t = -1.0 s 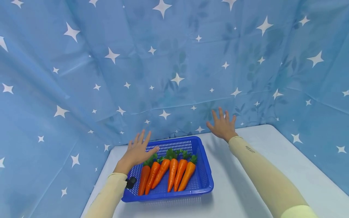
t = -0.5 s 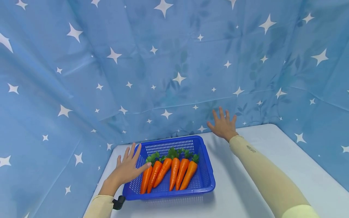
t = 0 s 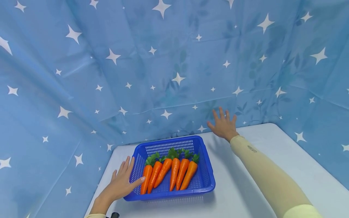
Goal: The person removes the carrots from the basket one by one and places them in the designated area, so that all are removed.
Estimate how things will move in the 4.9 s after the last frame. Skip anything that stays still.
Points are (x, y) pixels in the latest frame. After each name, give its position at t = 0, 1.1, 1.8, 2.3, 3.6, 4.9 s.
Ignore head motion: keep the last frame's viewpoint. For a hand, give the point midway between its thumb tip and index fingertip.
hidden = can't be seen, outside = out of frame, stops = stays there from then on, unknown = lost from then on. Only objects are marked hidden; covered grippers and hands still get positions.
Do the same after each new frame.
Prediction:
left hand: (140, 169) (140, 178) stops
right hand: (214, 116) (208, 119) (194, 126) (188, 138) (190, 154) (188, 164)

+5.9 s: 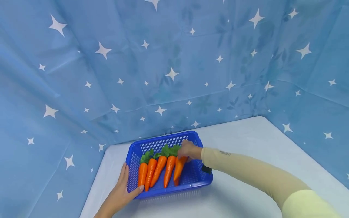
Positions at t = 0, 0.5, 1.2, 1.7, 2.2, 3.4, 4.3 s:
light orange carrot: (180, 165) (181, 164) (188, 155) (195, 147) (204, 143) (217, 151) (216, 162)
right hand: (183, 155) (182, 156) (185, 145) (191, 139) (200, 134) (215, 142) (213, 152)

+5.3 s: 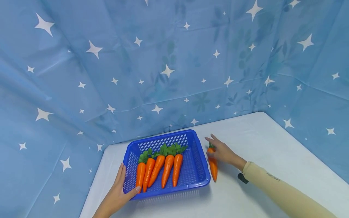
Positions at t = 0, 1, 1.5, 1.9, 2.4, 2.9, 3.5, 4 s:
light orange carrot: (213, 163) (205, 166) stops
right hand: (209, 145) (208, 127) (200, 122) (192, 124) (186, 126) (180, 130) (176, 138) (174, 147)

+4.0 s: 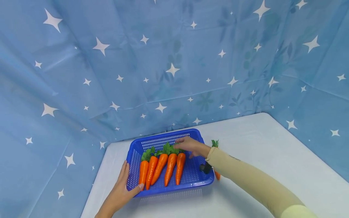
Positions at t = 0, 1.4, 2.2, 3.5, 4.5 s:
orange carrot with green leaves: (180, 166) (181, 168) (181, 167) (179, 152) (196, 144)
right hand: (177, 146) (182, 161) (182, 160) (180, 142) (197, 132)

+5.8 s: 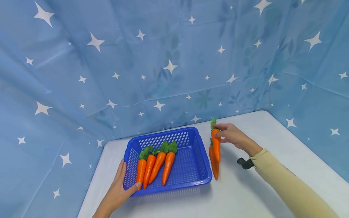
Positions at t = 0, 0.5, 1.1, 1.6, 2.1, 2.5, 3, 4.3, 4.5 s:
orange carrot with green leaves: (216, 144) (221, 147) (224, 152) (225, 154) (224, 155) (224, 154) (223, 155) (222, 151) (222, 151)
right hand: (217, 131) (220, 135) (224, 141) (225, 144) (224, 144) (222, 143) (223, 139) unknown

